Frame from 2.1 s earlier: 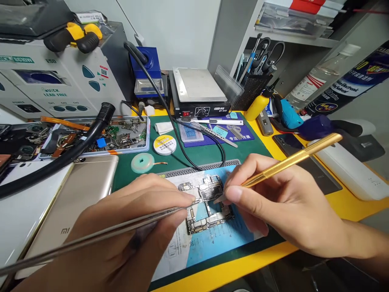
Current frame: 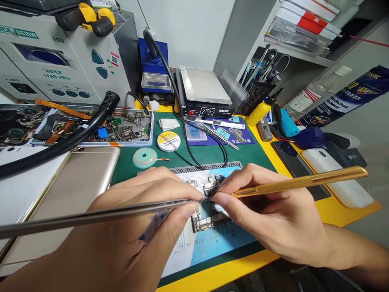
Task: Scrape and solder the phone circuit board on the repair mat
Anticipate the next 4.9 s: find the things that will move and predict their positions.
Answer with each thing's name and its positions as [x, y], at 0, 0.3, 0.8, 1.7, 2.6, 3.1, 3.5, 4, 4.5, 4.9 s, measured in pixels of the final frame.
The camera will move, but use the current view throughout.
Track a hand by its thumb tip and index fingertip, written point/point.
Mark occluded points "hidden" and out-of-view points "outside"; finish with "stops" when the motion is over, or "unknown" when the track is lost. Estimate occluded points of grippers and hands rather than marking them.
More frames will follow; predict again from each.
gold-handled craft knife: [289, 185] [282, 176] [259, 161] [247, 154] [254, 159] [313, 220] [307, 228] [296, 208] [296, 195] [297, 194]
metal tweezers: [103, 216] [99, 210] [102, 201] [158, 250] [162, 247] [158, 253] [146, 248] [91, 237] [90, 219] [98, 237]
left hand: [180, 197]/[201, 208] [183, 199]/[200, 211] [184, 198]/[203, 203] [172, 215]/[202, 227] [171, 215]/[200, 224] [181, 210]/[206, 220] [177, 207]/[200, 217] [179, 196]/[200, 200] [180, 191]/[195, 196] [206, 211]/[205, 199]
right hand: [209, 194]/[225, 204] [197, 208]/[223, 202] [202, 206]/[216, 198] [193, 220]/[216, 194] [191, 204]/[215, 199] [210, 220]/[231, 224] [211, 232]/[227, 232] [212, 211]/[224, 216] [208, 211]/[219, 208] [208, 210]/[217, 208]

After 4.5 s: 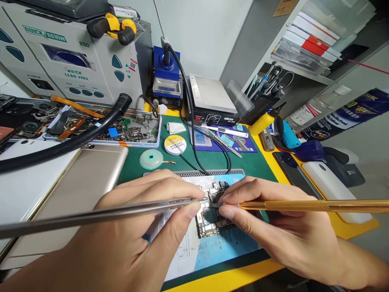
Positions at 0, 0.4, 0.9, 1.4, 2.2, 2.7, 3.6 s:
gold-handled craft knife: [301, 206] [301, 205] [302, 205] [299, 215] [297, 218] [274, 254] [265, 257]
metal tweezers: [103, 216] [107, 235] [106, 228] [105, 232] [106, 223] [123, 239] [138, 234]
left hand: [188, 195]/[202, 200] [213, 216]/[211, 204] [181, 201]/[200, 208] [187, 198]/[205, 202] [186, 200]/[202, 202] [209, 211]/[211, 201] [187, 204]/[209, 209]
right hand: [212, 216]/[225, 214] [212, 216]/[222, 214] [211, 214]/[226, 215] [212, 216]/[227, 223] [211, 215]/[228, 226] [216, 229]/[220, 238] [197, 232]/[213, 224]

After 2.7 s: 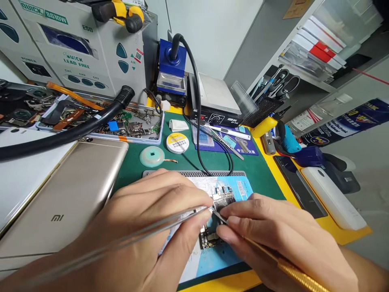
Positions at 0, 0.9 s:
gold-handled craft knife: [281, 262] [272, 266]
metal tweezers: [122, 242] [138, 238]
left hand: [214, 214]/[215, 203] [190, 206]/[214, 212]
right hand: [218, 233]/[224, 243] [199, 236]/[216, 227]

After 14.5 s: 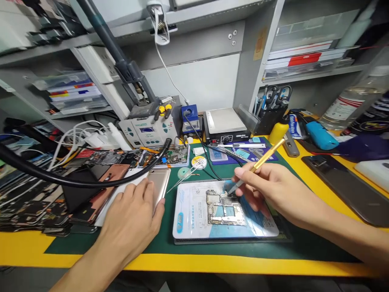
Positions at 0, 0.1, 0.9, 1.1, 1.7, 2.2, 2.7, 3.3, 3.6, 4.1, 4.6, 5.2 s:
gold-handled craft knife: [258, 165] [258, 165] [256, 170] [253, 170] [259, 177] [245, 172] [244, 175] [259, 181] [254, 180] [246, 182] [255, 185] [263, 227]
right hand: [217, 173]/[240, 195] [217, 173]/[239, 191] [210, 196]/[233, 192] [210, 198]/[230, 192] [216, 213]/[228, 203] [205, 201]/[227, 197] [206, 205]/[228, 198] [225, 204]/[227, 203] [214, 205]/[227, 201] [207, 212]/[226, 204] [216, 207]/[226, 206] [226, 225]/[221, 220]

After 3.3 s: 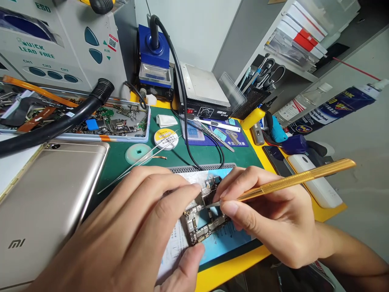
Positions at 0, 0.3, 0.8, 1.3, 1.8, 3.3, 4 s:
gold-handled craft knife: [281, 184] [273, 182] [264, 185] [276, 191] [280, 250] [280, 207] [262, 188]
left hand: [176, 216]/[199, 194] [178, 216]/[197, 194] [202, 228]/[208, 199] [189, 225]/[199, 202] [187, 226]/[191, 202] unknown
right hand: [213, 210]/[226, 214] [202, 217]/[222, 208] [196, 239]/[219, 213] [202, 218]/[221, 216] [208, 233]/[214, 241] [210, 216]/[215, 223] [192, 234]/[214, 215]

